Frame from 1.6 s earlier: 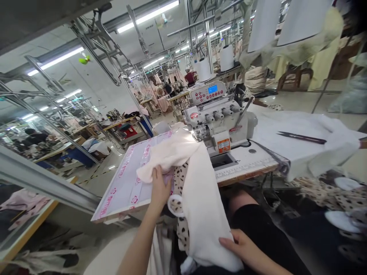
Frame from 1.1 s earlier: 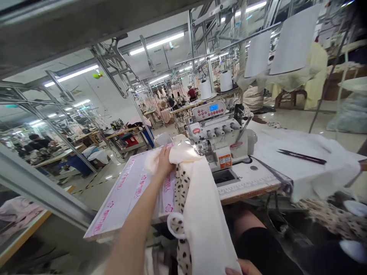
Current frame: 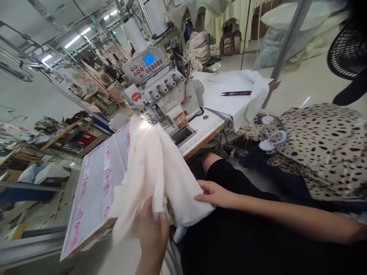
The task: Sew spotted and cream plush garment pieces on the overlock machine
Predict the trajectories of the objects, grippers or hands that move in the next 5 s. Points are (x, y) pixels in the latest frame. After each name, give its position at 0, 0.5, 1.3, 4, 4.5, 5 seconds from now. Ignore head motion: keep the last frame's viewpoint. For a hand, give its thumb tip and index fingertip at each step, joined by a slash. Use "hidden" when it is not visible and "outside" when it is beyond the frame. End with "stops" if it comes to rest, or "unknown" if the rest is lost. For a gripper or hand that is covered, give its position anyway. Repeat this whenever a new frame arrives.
cream and spotted plush garment: (158, 180) (150, 182) (157, 180) (158, 178) (154, 164) (146, 162)
left hand: (157, 208)/(152, 197) (174, 210)/(172, 210) (187, 216)/(190, 212) (146, 163)/(142, 161) (127, 150)/(126, 153) (114, 134)/(110, 133)
right hand: (197, 201)/(191, 195) (194, 224)/(192, 222) (198, 214)/(200, 215) unknown

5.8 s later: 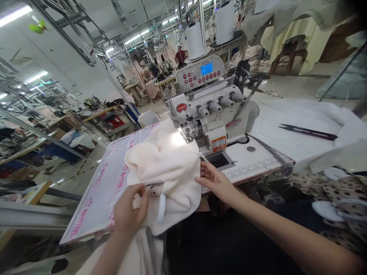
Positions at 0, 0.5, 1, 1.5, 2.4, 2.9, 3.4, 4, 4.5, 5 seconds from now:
cream and spotted plush garment: (166, 176) (171, 187) (173, 182) (171, 179) (173, 158) (172, 161) (169, 161) (172, 171) (161, 169) (169, 190)
left hand: (141, 188)/(138, 182) (155, 153)/(158, 151) (157, 158)/(158, 149) (178, 218)/(159, 226) (191, 167)/(196, 165) (197, 160)/(196, 156) (193, 158)/(195, 154) (133, 175)/(137, 168) (157, 226)/(162, 223) outside/(162, 263)
right hand: (197, 178)/(195, 164) (196, 229)/(181, 214) (194, 220)/(185, 216) (209, 195)/(211, 174) (201, 181)/(205, 184) (200, 170)/(206, 174) (202, 162)/(204, 166) (209, 201)/(200, 194) (161, 196)/(156, 187) (198, 259)/(189, 235)

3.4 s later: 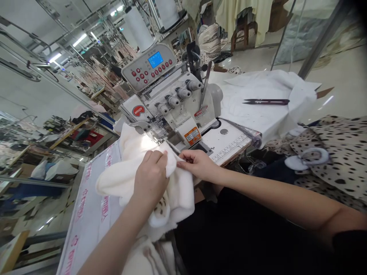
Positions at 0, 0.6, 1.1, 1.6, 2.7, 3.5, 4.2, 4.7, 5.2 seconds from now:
cream and spotted plush garment: (140, 174) (145, 185) (133, 187) (145, 208) (149, 216) (160, 208) (161, 200) (153, 201) (151, 193)
left hand: (165, 162)/(168, 157) (101, 206)/(107, 194) (136, 257)/(146, 246) outside outside (163, 168)/(160, 157) (151, 151)/(152, 144) outside/(189, 256) (159, 209)/(162, 200)
right hand: (176, 163)/(181, 166) (187, 206)/(180, 199) (141, 216)/(135, 207) (188, 271)/(179, 244) (209, 217)/(201, 204) (185, 192)/(200, 192) (172, 181)/(180, 180) outside (182, 256)/(186, 247)

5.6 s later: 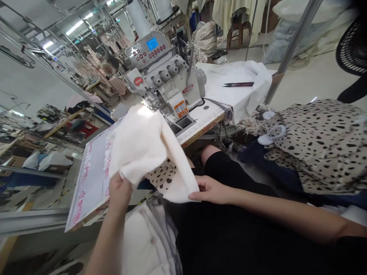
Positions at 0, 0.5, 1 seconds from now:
left hand: (134, 171)/(136, 166) (180, 191)/(185, 184) (183, 196)/(191, 190)
right hand: (191, 199)/(186, 194) (196, 206)/(198, 201) (197, 202)/(202, 200)

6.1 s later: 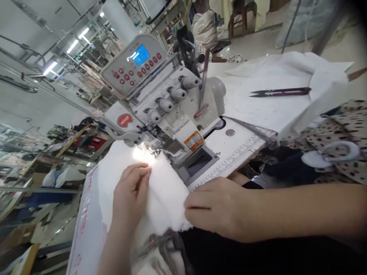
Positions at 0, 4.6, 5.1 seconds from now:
cream and spotted plush garment: (148, 191) outside outside
right hand: (198, 214)/(199, 219) outside unknown

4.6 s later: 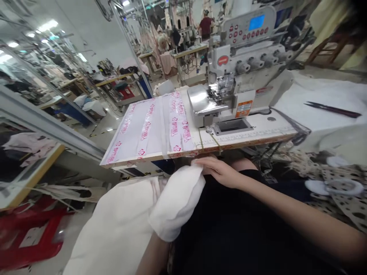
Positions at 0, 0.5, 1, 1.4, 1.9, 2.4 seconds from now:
cream and spotted plush garment: (177, 199) (170, 200) (162, 202) (125, 219) (122, 211) (132, 213)

